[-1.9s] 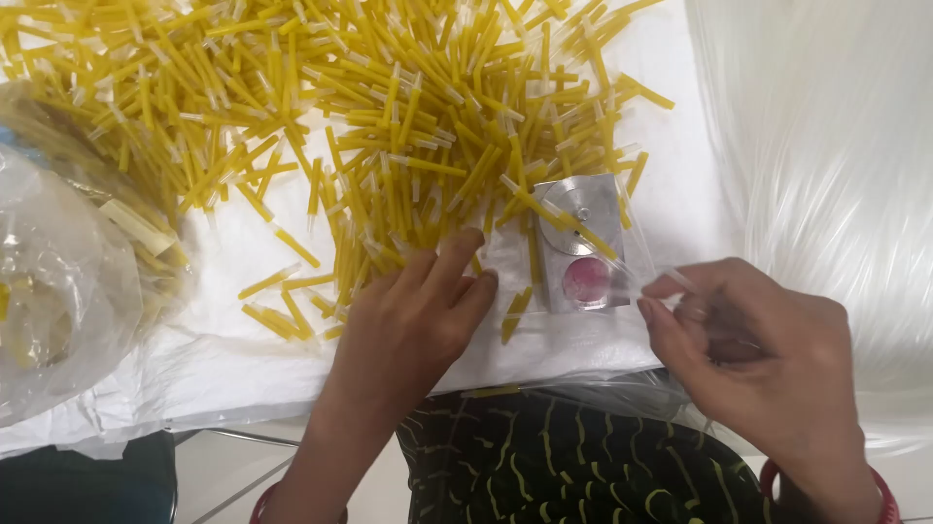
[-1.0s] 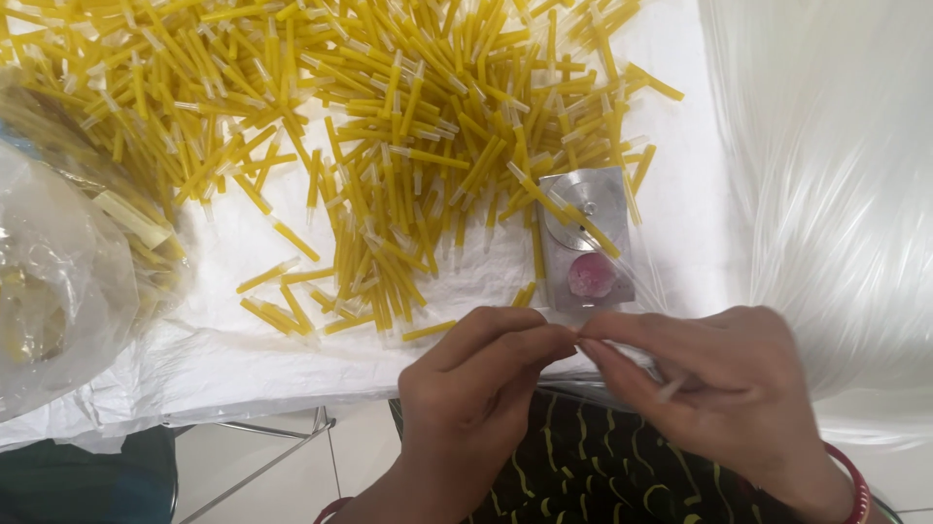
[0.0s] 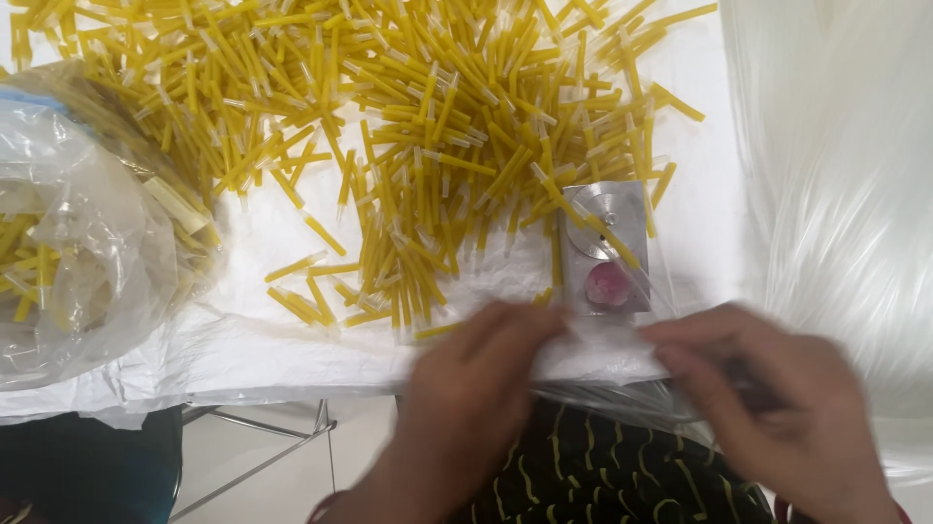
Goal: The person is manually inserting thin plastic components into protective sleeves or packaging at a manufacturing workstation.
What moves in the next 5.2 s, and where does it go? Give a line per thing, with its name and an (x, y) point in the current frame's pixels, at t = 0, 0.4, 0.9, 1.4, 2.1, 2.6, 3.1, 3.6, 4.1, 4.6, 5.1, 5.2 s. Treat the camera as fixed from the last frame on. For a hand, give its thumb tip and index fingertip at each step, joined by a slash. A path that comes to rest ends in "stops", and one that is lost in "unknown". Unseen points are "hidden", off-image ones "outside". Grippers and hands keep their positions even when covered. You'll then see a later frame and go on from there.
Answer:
small bunch of clear tubes: (663, 371) (697, 309) (665, 342) (719, 384) (669, 378) (657, 384) (686, 275) (691, 350) (679, 339) (670, 380) (676, 377) (690, 381)
yellow sleeve with clear tip: hidden hidden (587, 330) (600, 332) (609, 342) hidden hidden hidden hidden hidden hidden hidden
yellow sleeve with clear tip: hidden hidden hidden hidden hidden hidden (482, 244) (599, 327) (610, 322) (612, 330) (613, 339) (609, 353)
left hand: (538, 357)/(564, 317) (445, 278)/(458, 264) (577, 336)/(577, 309) (592, 340)/(589, 321) (591, 358)/(605, 341) (600, 391)/(613, 370) (465, 262)/(472, 250) (578, 331)/(591, 308) (582, 335)/(603, 320) (590, 354)/(609, 340) (586, 359)/(604, 335) (578, 361)/(592, 339)
right hand: (675, 364)/(658, 340) (674, 306)/(679, 292) (646, 342)/(643, 314) (640, 346)/(641, 313) (618, 357)/(602, 348) (639, 399)/(617, 318) (662, 281)/(663, 259) (637, 329)/(643, 307) (634, 331)/(629, 319) (631, 353)/(612, 357) (626, 357)/(603, 345) (631, 366)/(603, 344)

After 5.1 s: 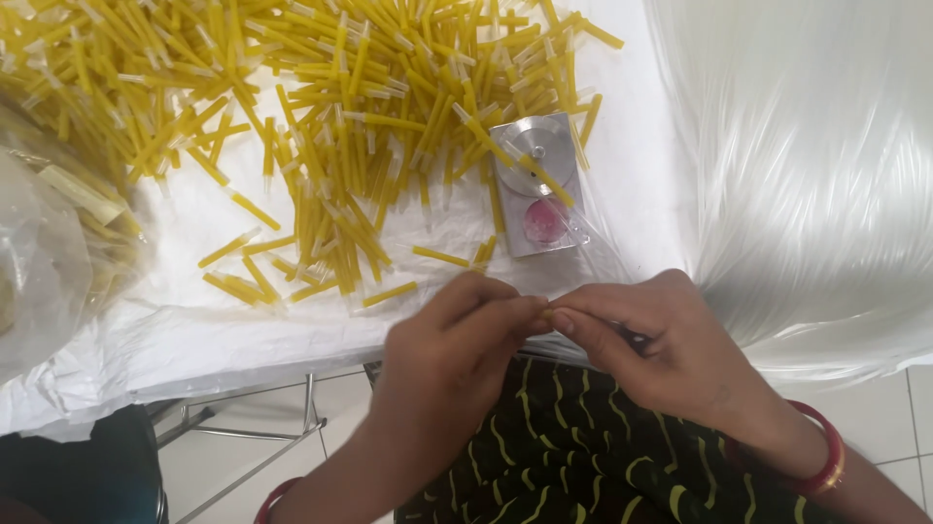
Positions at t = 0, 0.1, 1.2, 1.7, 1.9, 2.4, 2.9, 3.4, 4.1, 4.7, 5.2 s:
small bunch of clear tubes: (612, 338) (627, 340) (797, 435) outside outside outside hidden hidden hidden hidden hidden
left hand: (522, 329)/(534, 303) (514, 333)/(523, 309) (727, 469)/(786, 410) outside outside outside outside outside outside outside outside
right hand: (565, 324)/(544, 315) (572, 332)/(545, 314) (823, 499)/(787, 458) (905, 476)/(906, 461) unknown

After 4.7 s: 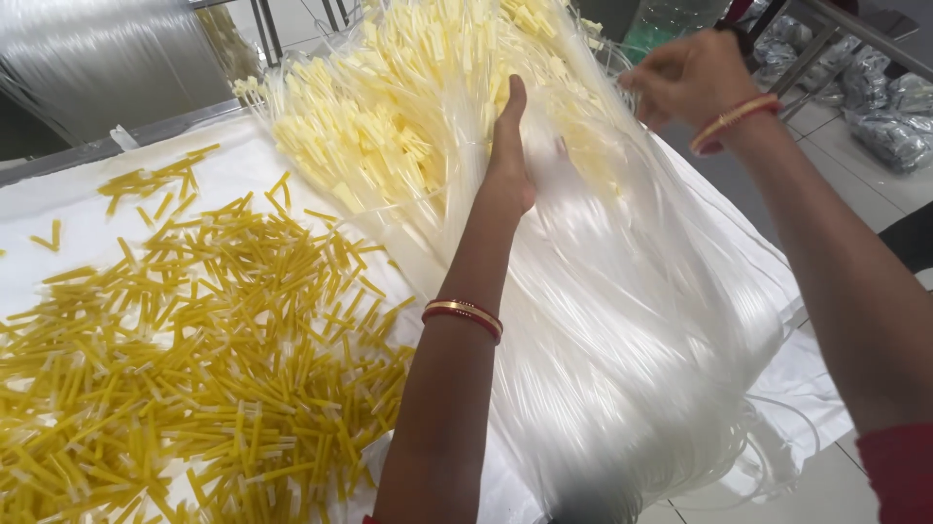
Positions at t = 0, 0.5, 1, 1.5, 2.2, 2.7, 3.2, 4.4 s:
thick bundle of clear tubes: (561, 182) (566, 202) (603, 230) (684, 277) outside outside (804, 397) (556, 502)
left hand: (514, 77)/(553, 96) (537, 119)/(552, 125) (579, 159)/(600, 162) (813, 354)/(796, 317) (430, 462)/(473, 461) outside outside/(664, 500) (557, 506)/outside
right hand: (617, 93)/(624, 98) (590, 209)/(604, 163) (596, 245)/(619, 230) (665, 8)/(617, 59) (806, 468)/(749, 352) unknown

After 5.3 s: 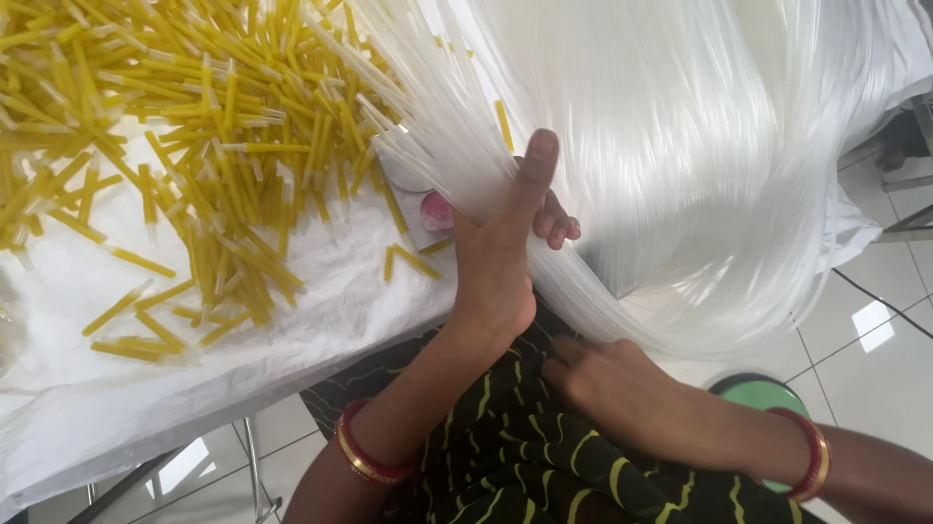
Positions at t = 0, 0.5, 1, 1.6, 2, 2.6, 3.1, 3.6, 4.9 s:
thick bundle of clear tubes: (488, 182) (507, 184) (528, 202) (516, 243) (475, 234) (484, 242) (495, 249) (511, 255) (488, 273)
left hand: (549, 143)/(535, 198) (582, 221)/(567, 205) (623, 249)/(597, 237) (498, 279)/(531, 145) (549, 259)/(530, 284) (552, 259)/(552, 258) (560, 265)/(567, 265) (584, 280)/(580, 262) (559, 283)/(563, 279)
right hand: (583, 390)/(563, 376) (750, 223)/(739, 218) (601, 192)/(608, 152) (527, 346)/(532, 325) (605, 347)/(560, 295) (536, 56)/(505, 65) (539, 166)/(507, 151) (594, 298)/outside (525, 166)/(490, 144)

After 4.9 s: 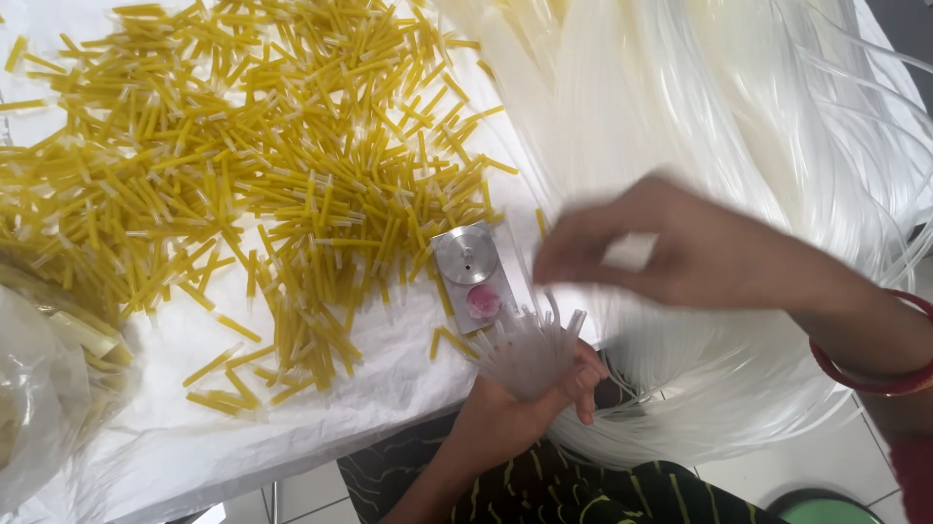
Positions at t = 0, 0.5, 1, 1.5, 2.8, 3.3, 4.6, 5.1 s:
metal block with pink sponge: (474, 277) (474, 277) (474, 277) (474, 277) (474, 277) (474, 277) (474, 277) (465, 295)
thick bundle of clear tubes: (528, 361) (531, 363) (501, 375) (495, 383) (530, 371) (665, 447) (457, 404) (594, 281)
left hand: (590, 375)/(594, 372) (589, 376)/(594, 368) (568, 377)/(568, 354) (497, 367)/(526, 383) (604, 402)/(595, 379) (588, 387)/(593, 376) (429, 418)/(443, 376) (485, 365)/(442, 311)
right hand: (562, 286)/(535, 265) (570, 326)/(481, 217) (562, 400)/(487, 275) (582, 395)/(560, 370) (571, 354)/(576, 304) (563, 490)/(447, 386) (497, 471)/(481, 423) (555, 312)/(544, 300)

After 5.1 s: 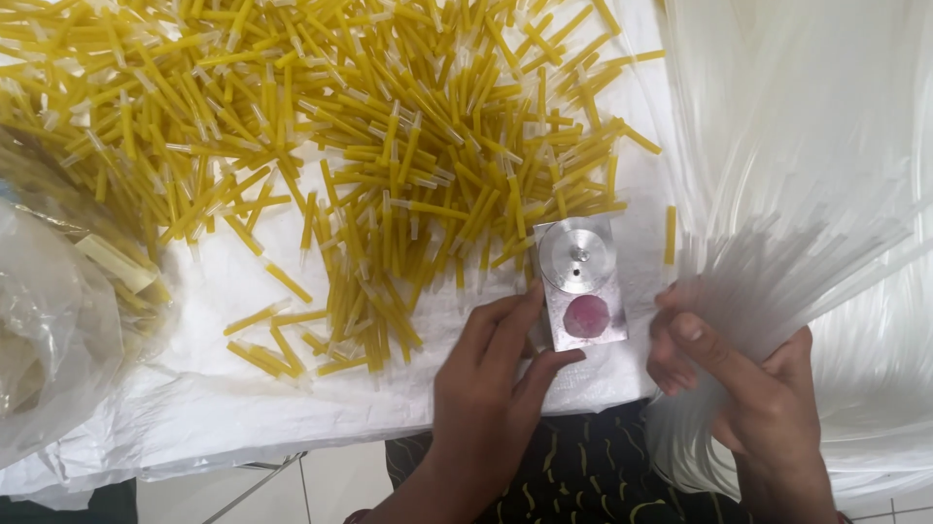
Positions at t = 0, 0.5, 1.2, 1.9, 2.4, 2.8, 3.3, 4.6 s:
metal block with pink sponge: (580, 281) (594, 262) stops
thick bundle of clear tubes: (751, 298) (766, 305) (754, 313) (768, 391) (702, 367) (689, 342) (738, 357) (775, 389)
yellow sleeve with clear tip: hidden hidden (489, 296) (573, 347) (581, 359) (583, 359) hidden hidden
left hand: (576, 360)/(539, 287) (506, 270)/(497, 249) (512, 331)/(516, 299) (564, 355)/(560, 332) (566, 364)/(568, 344) (560, 370)/(572, 354) (549, 438)/(557, 429) (572, 361)/(574, 334)
right hand: (683, 322)/(667, 300) (677, 332)/(674, 317) (664, 331)/(679, 320) (648, 380)/(646, 351) (643, 391)/(618, 343) (605, 377)/(601, 349) (630, 387)/(615, 372) (634, 376)/(632, 354)

